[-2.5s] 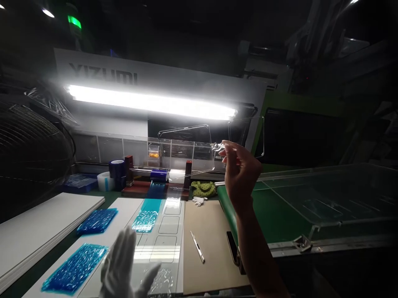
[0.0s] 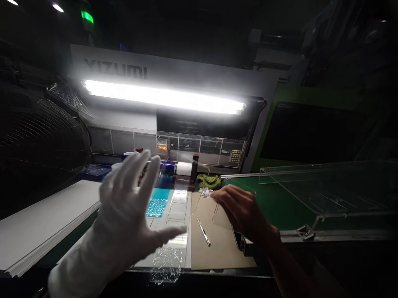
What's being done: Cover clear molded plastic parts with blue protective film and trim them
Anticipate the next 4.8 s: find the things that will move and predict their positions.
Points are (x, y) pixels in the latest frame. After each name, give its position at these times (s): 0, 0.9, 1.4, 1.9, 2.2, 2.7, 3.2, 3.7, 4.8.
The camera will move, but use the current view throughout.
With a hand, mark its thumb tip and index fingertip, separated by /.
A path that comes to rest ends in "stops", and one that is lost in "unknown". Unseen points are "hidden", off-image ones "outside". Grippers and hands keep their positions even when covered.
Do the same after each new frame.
clear molded plastic plate: (177, 195) (168, 258) (177, 255) (169, 252) (173, 258) (162, 257) (166, 226) (157, 233) (184, 279)
clear molded plastic plate: (231, 209) (213, 257) (212, 257) (204, 246) (206, 255) (201, 254) (196, 228) (199, 210) (201, 210)
curly clear plastic sprue: (205, 193) (191, 247) (193, 239) (185, 249) (187, 245) (180, 247) (182, 218) (190, 203) (192, 205)
slim metal utility knife: (203, 232) (203, 232) (203, 232) (203, 232) (203, 232) (203, 232) (203, 232) (203, 232) (198, 283)
left hand: (182, 224)/(160, 160) (162, 276)/(170, 211) (190, 279)/(175, 224) (162, 276)/(176, 229) (177, 291)/(175, 224) (152, 274)/(168, 221) (163, 238)/(159, 213) (159, 249)/(148, 218) outside/(187, 238)
right hand: (217, 201)/(212, 203) (219, 292)/(208, 218) (214, 296)/(208, 224) (207, 274)/(196, 214) (212, 285)/(205, 221) (202, 274)/(198, 219) (190, 235)/(194, 204) (196, 211)/(201, 199) outside/(191, 284)

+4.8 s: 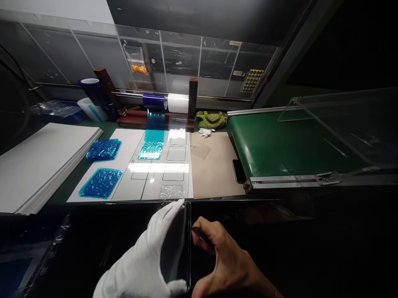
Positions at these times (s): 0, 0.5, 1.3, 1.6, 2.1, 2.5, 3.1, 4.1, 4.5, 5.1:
clear molded plastic plate: (183, 247) (193, 264) (190, 239) (159, 236) (172, 212) (172, 203) (173, 171) stops
clear molded plastic plate: (201, 151) (201, 151) (201, 151) (201, 151) (201, 151) (201, 151) (201, 151) (201, 151) (202, 150) (197, 215)
curly clear plastic sprue: (190, 146) (190, 146) (190, 146) (190, 146) (190, 146) (190, 146) (190, 146) (191, 146) (194, 145) (208, 202)
slim metal utility knife: (200, 235) (209, 251) (223, 223) (223, 181) (218, 177) stops
left hand: (179, 281)/(185, 200) outside/(197, 214) (193, 263)/(185, 197) (155, 223)/(169, 198) (140, 198)/(182, 196) (151, 186)/(182, 184) (151, 199)/(173, 200) (146, 198)/(168, 196) (144, 198)/(166, 195) (195, 216)/(177, 182)
right hand: outside/(193, 242) outside/(195, 256) (207, 245)/(212, 220) (218, 179)/(211, 176) (174, 218)/(174, 180) (169, 215)/(169, 174) (173, 177)/(170, 160) (186, 147)/(190, 143) (192, 141)/(192, 143) (217, 186)/(210, 186)

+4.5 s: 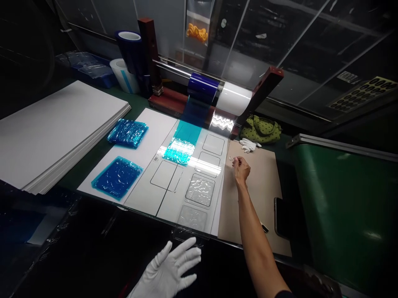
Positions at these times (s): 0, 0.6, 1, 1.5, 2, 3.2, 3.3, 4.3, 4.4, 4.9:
clear molded plastic plate: (239, 168) outside outside outside outside (189, 294) (189, 290) (166, 281) (163, 280) outside
curly clear plastic sprue: (233, 161) outside outside outside outside outside hidden hidden hidden hidden
left hand: (166, 242)/(194, 240) outside outside outside outside outside/(207, 269) outside/(202, 274) unknown
right hand: (236, 159)/(233, 160) outside outside outside outside outside outside (254, 212)/(249, 212) (259, 222)/(249, 221) unknown

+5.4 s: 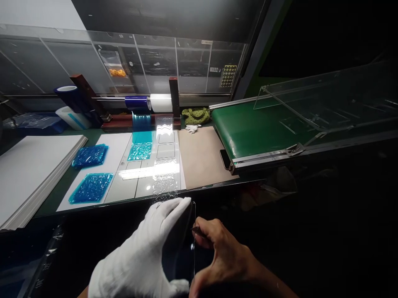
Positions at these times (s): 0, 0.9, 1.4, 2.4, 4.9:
clear molded plastic plate: (187, 246) (192, 236) (175, 210) (164, 186) (165, 186)
slim metal utility knife: (201, 234) (209, 234) (210, 176) (214, 163) (214, 163)
left hand: (184, 280)/(189, 200) (201, 263)/(202, 193) (181, 227)/(166, 183) (161, 185)/(129, 172) unknown
right hand: outside/(192, 241) (194, 283)/(214, 244) (208, 180)/(203, 175) (165, 189)/(167, 162) (151, 149)/(154, 151)

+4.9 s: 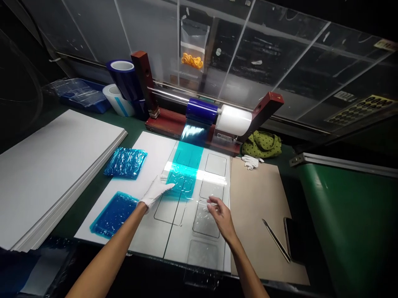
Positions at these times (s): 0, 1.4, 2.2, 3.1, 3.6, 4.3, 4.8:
clear molded plastic plate: (204, 252) (204, 252) (204, 252) (204, 252) (206, 260) (186, 224) (175, 203)
slim metal utility knife: (276, 240) (275, 239) (212, 235) (242, 247) (262, 275) (244, 263) (236, 232)
right hand: (208, 205)/(207, 201) (273, 238)/(271, 233) (202, 239)/(200, 242) (237, 251)/(234, 254) (254, 272)/(247, 271) (234, 259)/(229, 258) (226, 225)/(221, 226)

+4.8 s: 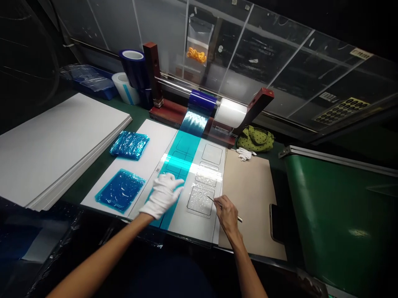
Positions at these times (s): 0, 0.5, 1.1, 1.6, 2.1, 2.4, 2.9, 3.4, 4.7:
clear molded plastic plate: (201, 199) (201, 199) (201, 199) (201, 199) (201, 199) (201, 199) (179, 152) (177, 159) (174, 167)
slim metal utility knife: (225, 209) (209, 183) (225, 190) (233, 222) (225, 227) (229, 229) (217, 224) (212, 216) (191, 177)
left hand: (182, 186)/(181, 179) (191, 196)/(192, 186) (191, 197)/(192, 189) (192, 210)/(189, 201) unknown
right hand: (217, 201)/(213, 202) (201, 181)/(199, 185) (216, 187)/(214, 192) (228, 217)/(225, 217) (218, 226)/(218, 225) (225, 227)/(225, 227) (211, 221)/(212, 222) (207, 213)/(208, 215) (182, 174)/(178, 177)

